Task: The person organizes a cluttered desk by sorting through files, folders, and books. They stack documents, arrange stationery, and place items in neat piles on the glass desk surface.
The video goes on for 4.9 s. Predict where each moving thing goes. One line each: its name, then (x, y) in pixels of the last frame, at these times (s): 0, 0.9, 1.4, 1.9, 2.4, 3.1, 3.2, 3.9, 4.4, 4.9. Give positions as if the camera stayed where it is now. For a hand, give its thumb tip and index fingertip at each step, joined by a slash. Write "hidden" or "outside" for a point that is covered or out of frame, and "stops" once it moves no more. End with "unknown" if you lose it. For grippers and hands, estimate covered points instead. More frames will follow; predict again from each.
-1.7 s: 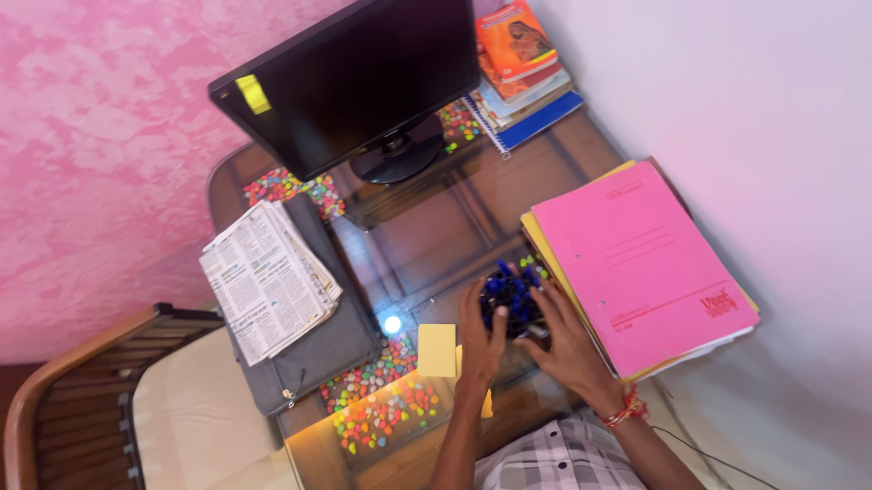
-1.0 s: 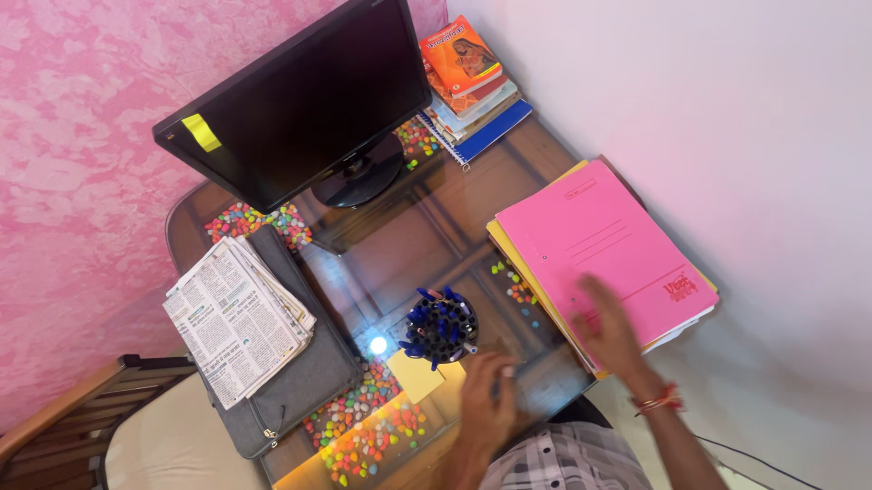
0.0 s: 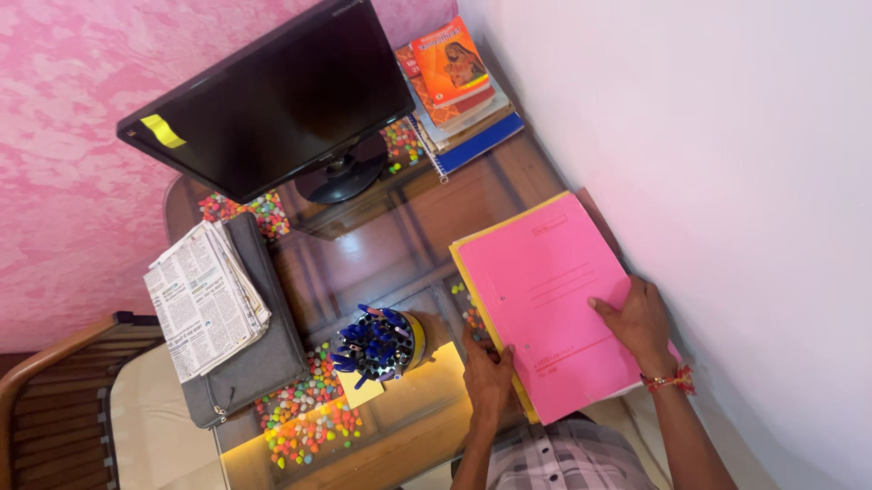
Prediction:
stack of folders with pink cover: (556, 306) (542, 272) stops
orange book with woman on cover: (450, 63) (450, 63) (453, 56) (460, 66) (497, 118) (477, 197) (458, 197) (404, 203) (404, 190) (383, 200)
maroon book with orange patterned border: (433, 103) (433, 103) (415, 66) (417, 72) (439, 123) (392, 215) (392, 213) (365, 192) (427, 221) (424, 226)
light blue book with red title: hidden hidden hidden (445, 68) (445, 68) (445, 68) (445, 68) (445, 68) (450, 70) (420, 165)
left hand: (510, 348)/(481, 326) (454, 208)/(444, 199) (434, 92)/(414, 87) (438, 107)/(426, 103) (436, 153)/(426, 141) (384, 251)/(374, 239) (386, 250)/(375, 239) (392, 241)/(373, 227) (397, 222)/(383, 201) (390, 216)/(373, 208)
right hand: (591, 302)/(632, 278) (512, 187)/(513, 179) (470, 42)/(488, 32) (477, 53)/(497, 51) (510, 119)/(521, 107) (492, 208)/(495, 202) (476, 207)/(479, 198) (418, 209)/(432, 192) (461, 94)/(481, 96) (444, 182)/(446, 176)

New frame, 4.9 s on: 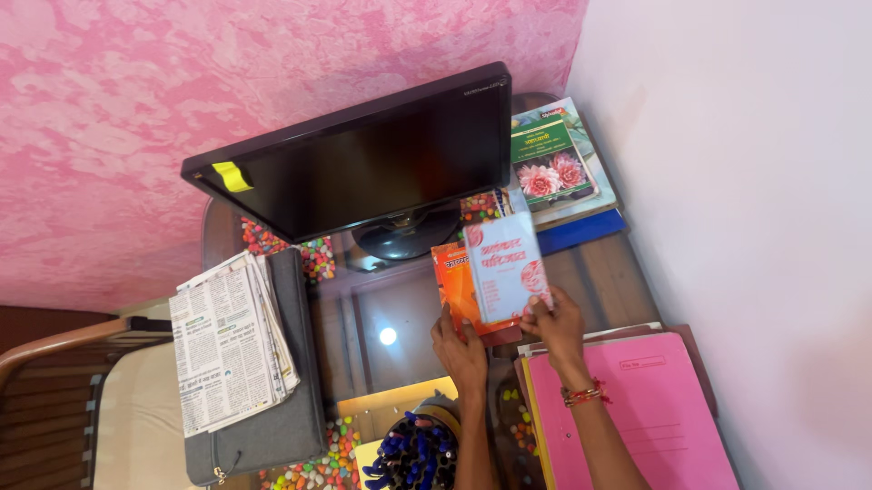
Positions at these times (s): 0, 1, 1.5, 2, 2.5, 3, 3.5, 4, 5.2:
orange book with woman on cover: (455, 289) (443, 258) (438, 264) (431, 283) hidden hidden hidden hidden hidden
maroon book with orange patterned border: (496, 336) (500, 338) (505, 339) (482, 339) (427, 258) (485, 338) stops
light blue book with red title: (507, 267) (480, 286) (480, 289) (460, 290) (430, 283) hidden hidden hidden hidden
green book with pink flowers: (548, 162) (550, 161) (568, 190) (525, 265) (474, 291) stops
notebook stack with hummingbird cover: (572, 204) (572, 204) (572, 204) (572, 204) (572, 204) (557, 174) (568, 175) (576, 236) (577, 242)
left hand: (464, 320)/(446, 304) (457, 309)/(446, 290) (458, 312)/(445, 293) (425, 316)/(419, 305) (442, 313)/(430, 294) (495, 251)/(488, 234) (533, 223)/(513, 206) (558, 285)/(529, 271) (551, 271)/(519, 256)
right hand: (532, 297)/(533, 287) (569, 182)/(607, 166) (578, 215)/(586, 213) (548, 296)/(559, 281) (511, 303)/(514, 297) (600, 208)/(621, 196) (608, 210)/(619, 205) (630, 276)/(646, 258) (598, 268)/(633, 259)

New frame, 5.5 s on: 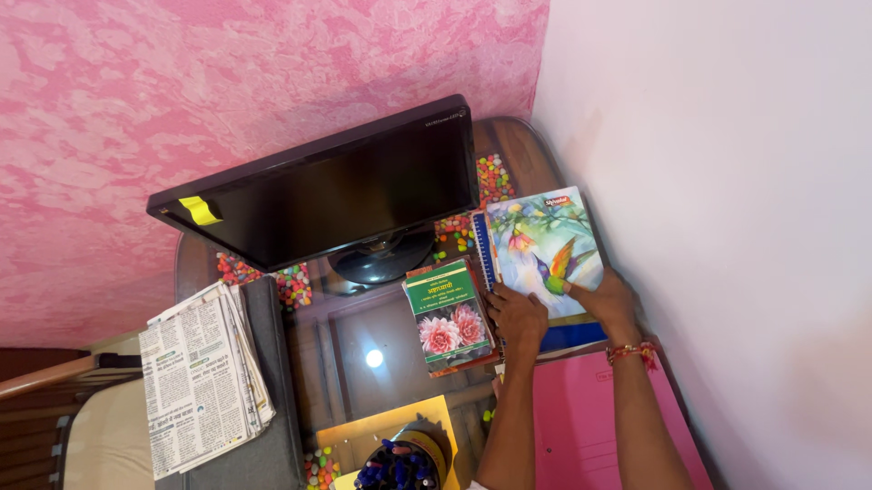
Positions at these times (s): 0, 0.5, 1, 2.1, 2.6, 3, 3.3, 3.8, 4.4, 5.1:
maroon book with orange patterned border: (463, 366) (463, 366) (460, 371) (466, 364) (472, 366) (436, 323) stops
black computer monitor: (326, 188) (326, 188) (326, 188) (326, 188) (326, 188) (326, 188) (341, 194) (337, 196) (326, 207) (327, 211)
left hand: (532, 296)/(493, 286) (531, 294)/(493, 278) (431, 323)/(420, 312) (431, 321)/(428, 313) (430, 360)/(411, 335) (250, 352)/(254, 335) (219, 303)/(190, 277) (212, 260)/(200, 246) (195, 274)/(183, 261) (164, 393)/(141, 375)
right hand: (563, 288)/(591, 277) (567, 274)/(612, 253) (462, 328)/(480, 289) (468, 321)/(480, 291) (486, 374)/(496, 347) (466, 269)/(482, 242) (432, 222)/(473, 175) (421, 212)/(443, 186) (407, 217)/(429, 191) (441, 330)/(455, 312)

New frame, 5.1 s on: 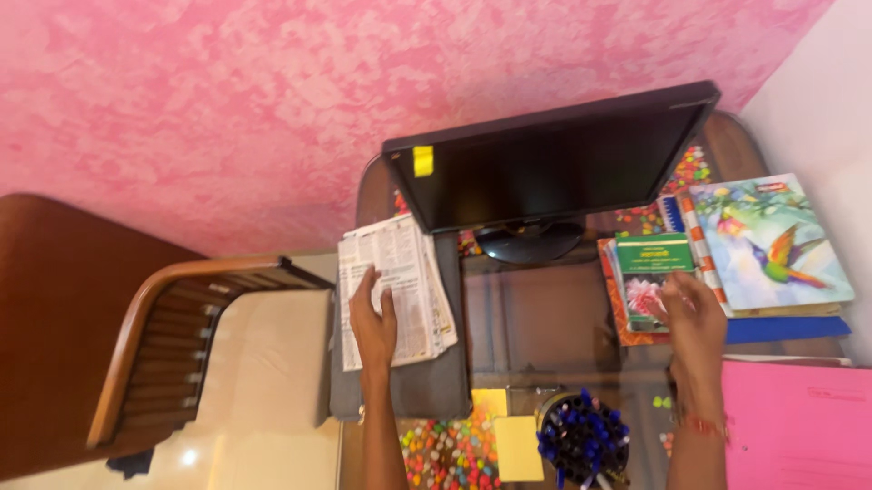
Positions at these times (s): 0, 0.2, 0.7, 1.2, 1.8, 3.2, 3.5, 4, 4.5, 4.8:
gray laptop sleeve: (416, 385) (416, 385) (416, 385) (406, 378) (393, 385) (442, 317) stops
folded newspaper with text columns: (392, 291) (392, 291) (392, 291) (377, 292) (373, 298) (374, 353) (379, 394) (465, 455) outside outside
folded newspaper with yellow ad: hidden hidden hidden hidden hidden hidden (340, 324) (358, 380) (344, 401) (331, 404)
left hand: (386, 290)/(369, 270) (352, 375)/(331, 359) (342, 478)/(347, 461) (345, 340)/(340, 331) (338, 345)/(331, 331) (325, 371)/(323, 349) (325, 397)/(333, 379) (349, 401)/(329, 393) (318, 407)/(316, 402) (309, 417)/(306, 408)
right hand: (668, 289)/(675, 277) (630, 371)/(632, 350) (446, 442)/(446, 415) (412, 322)/(438, 290) (411, 317)/(433, 292) (415, 384)/(435, 357) (421, 403)/(433, 381) (481, 438)/(492, 415) outside/(524, 473) outside

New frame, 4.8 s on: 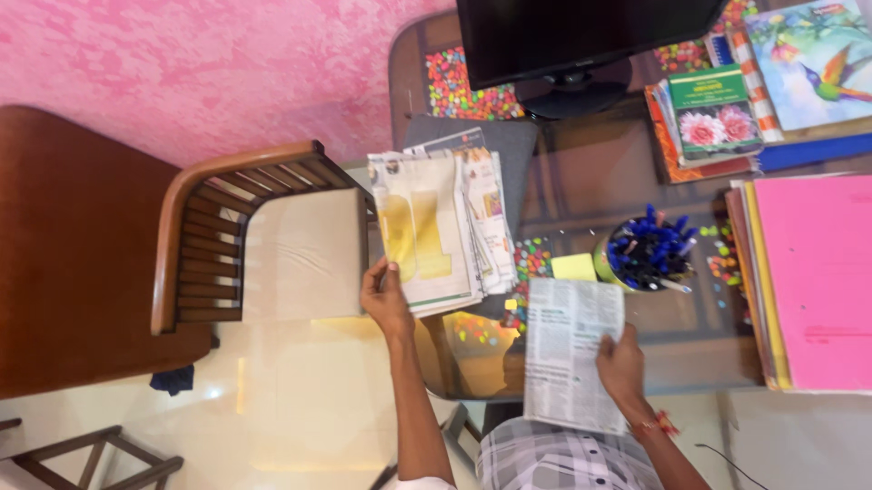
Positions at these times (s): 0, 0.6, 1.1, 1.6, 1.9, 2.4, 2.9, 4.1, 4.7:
folded newspaper with text columns: (575, 354) (627, 382) (618, 331) (609, 289) (610, 311) (610, 311) hidden hidden hidden
folded newspaper with yellow ad: (422, 233) (563, 367) (587, 377) (579, 367) (546, 341) (546, 341) (546, 341) hidden hidden
folded newspaper with QR code ad: (488, 220) (488, 220) (488, 220) (488, 220) (469, 222) (470, 218) (569, 328) (588, 370) (588, 370)
folded newspaper with blue photo and portraits: hidden hidden hidden hidden hidden (441, 180) (441, 180) (482, 201) (583, 309)
left hand: (391, 265)/(386, 259) (511, 374)/(506, 366) (538, 378)/(528, 372) (474, 329)/(471, 327) (431, 272)/(418, 265) (444, 273)/(440, 270) (534, 385)/(527, 374) (444, 261)/(426, 256) (519, 343)/(503, 320)
right hand: (606, 339)/(619, 329) (628, 340)/(591, 332) (607, 357)/(622, 339) (584, 336)/(605, 310) (509, 263)/(516, 255) (508, 270)/(520, 264) (598, 393)/(615, 386) (529, 267)/(526, 250) (571, 353)/(584, 334)

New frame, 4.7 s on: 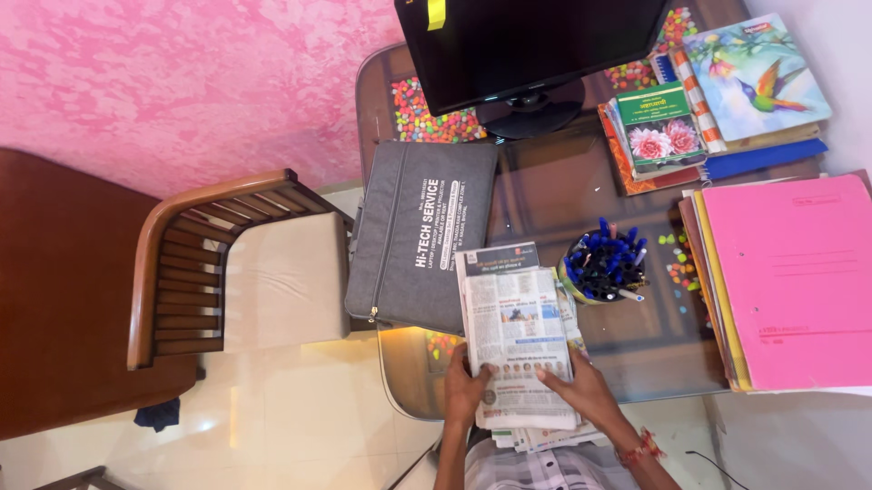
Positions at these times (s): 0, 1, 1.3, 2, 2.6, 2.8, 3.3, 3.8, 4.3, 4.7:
gray laptop sleeve: (422, 234) (422, 234) (422, 234) (422, 234) (422, 234) (422, 234) (422, 234) (422, 234) (419, 233) (403, 209)
folded newspaper with blue photo and portraits: (516, 340) (575, 401) (573, 365) (549, 371) (564, 361) (570, 393) (551, 360) (543, 372) (540, 356) (540, 356)
left hand: (492, 366)/(477, 343) (521, 377)/(516, 335) (550, 378)/(512, 346) (523, 374)/(479, 352) (536, 384)/(520, 352) (538, 403)/(519, 356) (533, 373)/(506, 349) (518, 366)/(482, 339) (354, 271)/(329, 261) (356, 263)/(343, 256)
right hand: (543, 375)/(557, 354) (581, 399)/(590, 359) (588, 361)/(600, 356) (567, 362)/(592, 334) (579, 379)/(592, 356) (585, 405)/(603, 362) (566, 376)/(587, 355) (562, 371)/(596, 345) (461, 276)/(489, 248) (447, 240)/(472, 205)

